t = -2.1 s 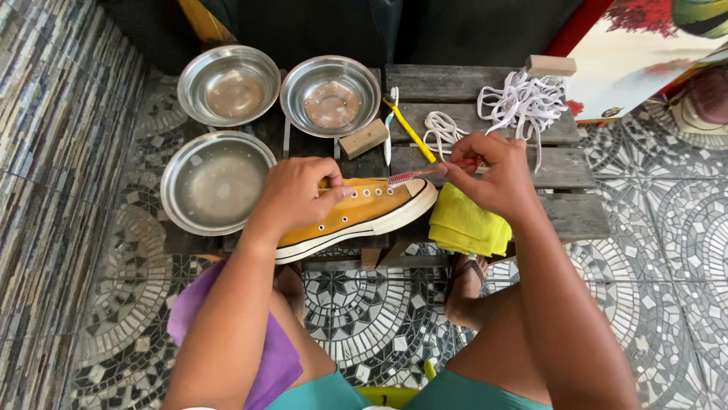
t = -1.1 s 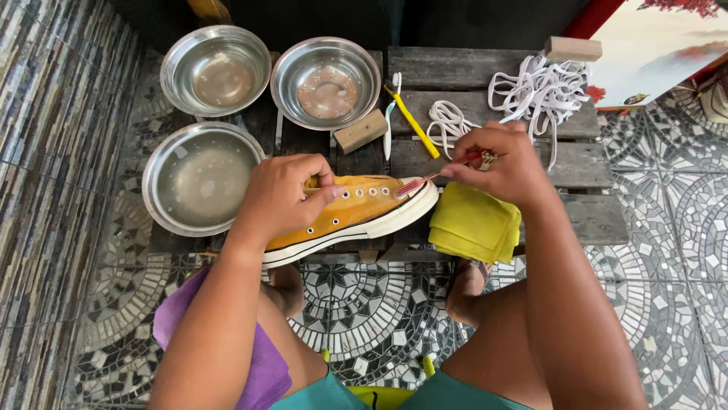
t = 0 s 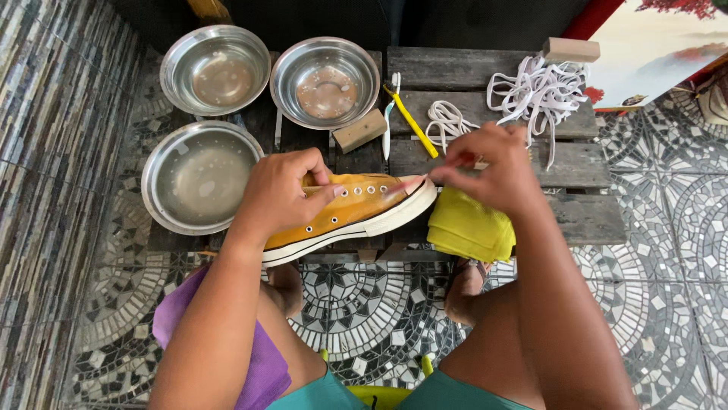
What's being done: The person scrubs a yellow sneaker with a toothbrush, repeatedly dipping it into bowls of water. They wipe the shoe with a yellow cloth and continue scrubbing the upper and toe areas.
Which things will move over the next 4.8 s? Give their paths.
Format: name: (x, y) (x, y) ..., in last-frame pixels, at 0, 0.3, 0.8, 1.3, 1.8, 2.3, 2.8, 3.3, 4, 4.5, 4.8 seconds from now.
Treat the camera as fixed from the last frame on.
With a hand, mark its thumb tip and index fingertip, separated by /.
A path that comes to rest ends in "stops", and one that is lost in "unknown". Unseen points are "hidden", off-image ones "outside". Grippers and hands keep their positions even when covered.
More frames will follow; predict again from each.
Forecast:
red toothbrush: (430, 177) (408, 183) (421, 173) (402, 201) (414, 196) (415, 199) (439, 177) (412, 190) (410, 190) (434, 175) (442, 181)
right hand: (432, 173)/(451, 163) (409, 185)/(424, 172) (423, 176)/(441, 163) (399, 204)/(420, 189) (416, 196)/(435, 186) (415, 199)/(434, 188) (443, 176)/(460, 162) (410, 190)/(428, 179) (411, 192)/(427, 179) (438, 178)/(454, 166) (447, 182)/(463, 171)

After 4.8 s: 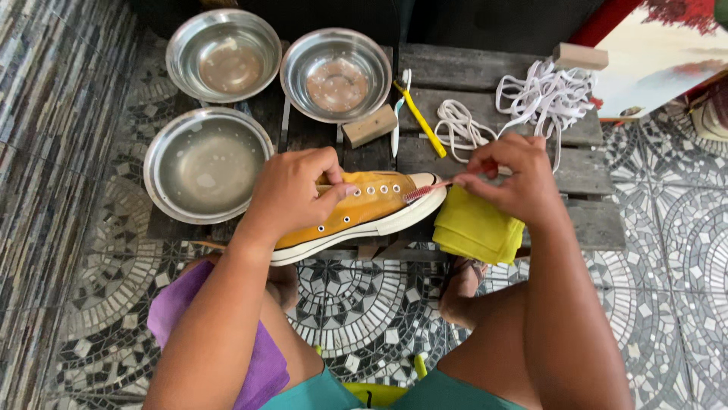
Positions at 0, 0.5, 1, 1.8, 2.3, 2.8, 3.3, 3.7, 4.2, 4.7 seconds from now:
red toothbrush: (453, 180) (424, 187) (478, 163) (378, 158) (244, 135) (240, 135) (243, 117) (253, 114) (250, 127) (240, 128)
left hand: (347, 194)/(331, 188) (346, 192)/(330, 186) (364, 201)/(349, 197) (206, 154)/(198, 156) (128, 148)/(119, 153) (144, 152)/(142, 153) (123, 159)/(140, 156) (120, 158)/(139, 152) (129, 155)/(138, 153) (131, 144)/(132, 147)
right hand: (458, 181)/(474, 172) (426, 186)/(446, 177) (477, 162)/(504, 156) (386, 156)/(408, 146) (246, 131)/(258, 116) (248, 132)/(265, 120) (245, 116)/(275, 108) (270, 119)/(291, 111) (291, 114)/(294, 116) (287, 129)/(295, 128)

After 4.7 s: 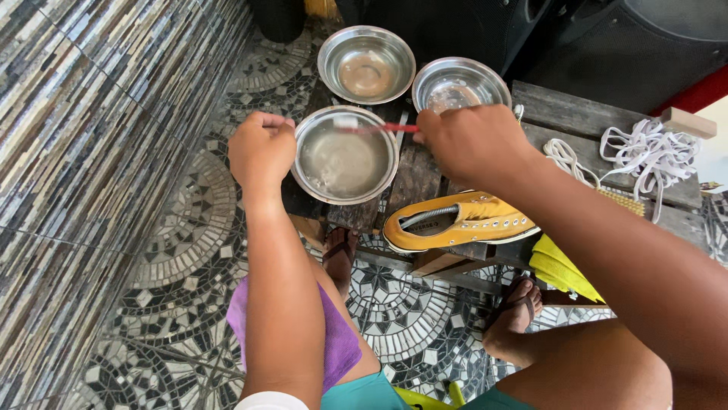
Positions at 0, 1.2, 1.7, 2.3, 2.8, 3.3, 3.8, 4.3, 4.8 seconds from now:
yellow canvas sneaker: (466, 221) (466, 221) (466, 221) (466, 221) (466, 221) (470, 221) (467, 222) (460, 220) (450, 203)
red toothbrush: (394, 128) (397, 151) (413, 93) (501, 101) (481, 106) (493, 117) (515, 86) (507, 110) (520, 89)
left hand: (290, 124)/(285, 127) (300, 118)/(292, 119) (309, 116)/(299, 117) (428, 139)/(428, 123) (459, 194)/(449, 195) (498, 226)/(491, 218) (485, 230)/(483, 220) (481, 226)/(473, 218) (468, 181)/(464, 177)
right hand: (436, 136)/(442, 136) (416, 164)/(434, 175) (442, 124)/(432, 157) (504, 107)/(520, 125) (482, 111)/(502, 125) (504, 124)/(513, 139) (514, 110)/(518, 135) (508, 132)/(512, 158) (522, 118)/(525, 137)

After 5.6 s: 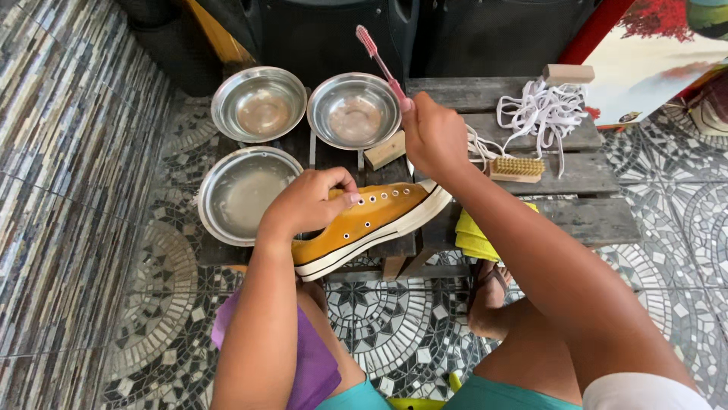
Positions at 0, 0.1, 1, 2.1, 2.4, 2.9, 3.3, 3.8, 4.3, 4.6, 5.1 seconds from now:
red toothbrush: (391, 80) (390, 122) (443, 170) (425, 178) (428, 182) (407, 189) (412, 185) (419, 181) (447, 179) (424, 191) (458, 181)
right hand: (404, 102)/(415, 121) (399, 125)/(414, 141) (464, 160)/(457, 163) (425, 174)/(442, 168) (433, 174)/(450, 167) (404, 187)/(421, 179) (409, 181)/(422, 175) (417, 183)/(429, 176) (445, 180)/(458, 172) (424, 186)/(435, 182) (457, 179)/(470, 172)

